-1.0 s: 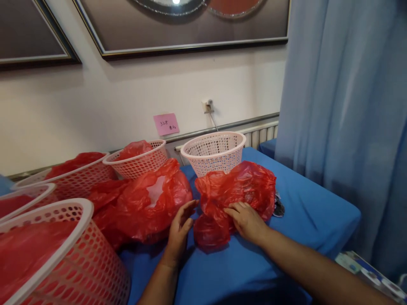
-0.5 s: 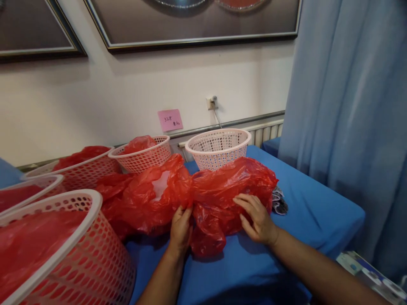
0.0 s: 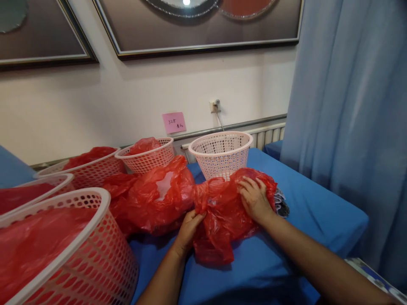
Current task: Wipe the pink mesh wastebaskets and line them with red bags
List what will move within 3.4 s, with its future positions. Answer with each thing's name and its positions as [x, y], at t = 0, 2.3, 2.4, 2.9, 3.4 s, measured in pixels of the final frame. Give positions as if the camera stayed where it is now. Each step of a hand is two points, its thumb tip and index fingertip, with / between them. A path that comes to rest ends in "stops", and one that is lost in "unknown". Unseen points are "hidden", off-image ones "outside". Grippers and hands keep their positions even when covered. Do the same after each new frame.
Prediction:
red plastic bag: [229, 212] [250, 218] [248, 220] [233, 200] [240, 204]
left hand: [208, 212]/[210, 211] [233, 191]/[243, 197] [229, 195]/[230, 189] [196, 213]/[190, 207] [192, 215]/[185, 212]
right hand: [244, 194]/[238, 194] [273, 183]/[271, 184] [269, 185]/[266, 184] [265, 200]/[265, 185] [282, 201]/[278, 205]

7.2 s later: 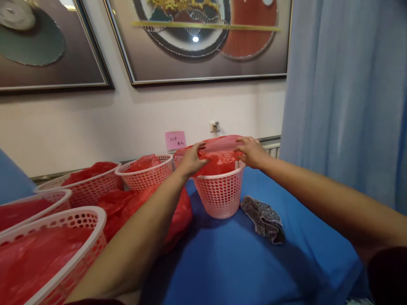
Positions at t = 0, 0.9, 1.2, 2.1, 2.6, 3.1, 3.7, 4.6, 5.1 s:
red plastic bag: [218, 157] [218, 159] [216, 156] [218, 165] [217, 163] [218, 164] [225, 162] [229, 165] [231, 167]
pink mesh wastebasket: [219, 188] [219, 188] [219, 188] [219, 188] [219, 188] [219, 188] [223, 192] [230, 192] [232, 194]
left hand: [207, 160]/[206, 146] [195, 170]/[204, 168] [188, 169]/[195, 162] [185, 187]/[190, 189] [186, 188]/[192, 189] [189, 187]/[194, 187] [202, 185]/[208, 184] [193, 184]/[200, 175] [204, 190]/[207, 189]
right hand: [239, 155]/[233, 151] [245, 158]/[242, 162] [246, 155]/[241, 154] [256, 179]/[252, 179] [254, 172]/[252, 171] [250, 172]/[248, 172] [234, 181]/[222, 174] [259, 165]/[254, 169] [259, 165]/[252, 168]

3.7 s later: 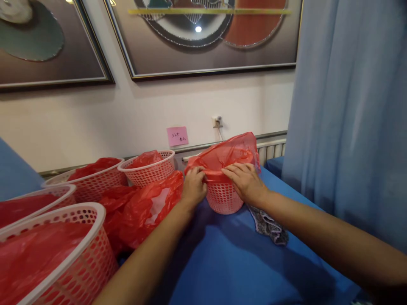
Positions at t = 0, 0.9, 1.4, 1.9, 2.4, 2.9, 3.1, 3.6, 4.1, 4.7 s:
red plastic bag: [226, 158] [230, 161] [232, 164] [234, 164] [229, 163] [227, 163] stops
pink mesh wastebasket: [224, 190] [231, 190] [233, 192] [233, 194] [229, 194] [227, 191] [227, 191] [227, 192] [227, 193] [225, 190]
left hand: [202, 182]/[208, 181] [193, 181]/[200, 172] [204, 188]/[207, 187] [207, 174]/[201, 165] [199, 170]/[196, 164] [192, 168]/[191, 165] [212, 171]/[209, 163] [200, 183]/[194, 176] [198, 181]/[198, 185] [198, 175]/[202, 170]
right hand: [235, 179]/[223, 171] [262, 162]/[257, 166] [262, 163]/[255, 165] [259, 161]/[253, 159] [233, 186]/[221, 178] [254, 173]/[246, 171] [254, 173]/[247, 171] [253, 175]/[244, 167] [244, 183]/[241, 183] [230, 178]/[231, 170]

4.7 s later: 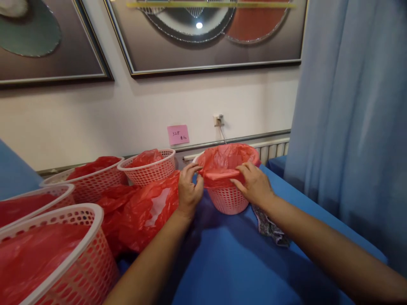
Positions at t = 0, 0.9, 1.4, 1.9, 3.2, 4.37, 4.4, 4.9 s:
left hand: [199, 175]/[203, 169] [204, 176]/[202, 180] [210, 172]/[206, 163] [203, 169]/[204, 156] [207, 188]/[202, 188] [202, 185]/[197, 183] stops
right hand: [233, 178]/[234, 170] [241, 177]/[247, 169] [255, 168]/[257, 150] [230, 176]/[225, 166] [238, 182]/[229, 170] [248, 181]/[245, 177] [249, 180]/[246, 178] [231, 181]/[223, 165]

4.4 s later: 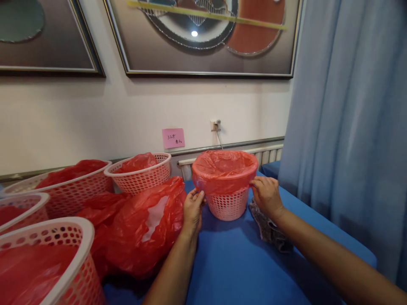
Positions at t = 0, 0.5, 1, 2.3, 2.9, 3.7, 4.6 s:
red plastic bag: [225, 169] [224, 170] [228, 171] [233, 165] [229, 162] [233, 166] [227, 168]
left hand: [206, 192]/[198, 190] [203, 195]/[197, 192] [198, 191]/[193, 182] [223, 179]/[212, 175] [223, 185]/[214, 184] [212, 190]/[210, 175] [205, 187]/[200, 188]
right hand: [253, 186]/[250, 184] [238, 187]/[231, 170] [260, 178]/[247, 174] [240, 176]/[244, 178] [229, 174]/[231, 175] [250, 167]/[252, 177] [246, 195]/[244, 189]

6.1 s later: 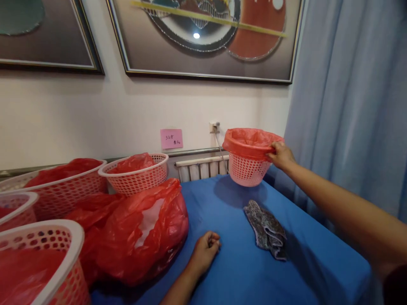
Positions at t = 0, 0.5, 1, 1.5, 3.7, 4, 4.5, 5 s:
red plastic bag: [252, 142] [246, 148] [241, 152] [247, 154] stops
pink mesh wastebasket: [249, 164] [245, 166] [241, 168] [247, 169] stops
pink mesh wastebasket: [46, 267] [46, 267] [46, 267] [46, 267] [110, 185] [241, 146] [222, 187] [206, 204]
red plastic bag: [27, 274] [27, 274] [27, 274] [27, 274] [91, 102] [237, 139] [220, 189] [207, 197]
left hand: [223, 243]/[219, 241] [220, 245]/[220, 244] [219, 244]/[218, 243] [220, 244]/[220, 242] [224, 241]/[222, 236] [223, 247]/[220, 245] [194, 225]/[190, 222] [213, 235]/[202, 214]

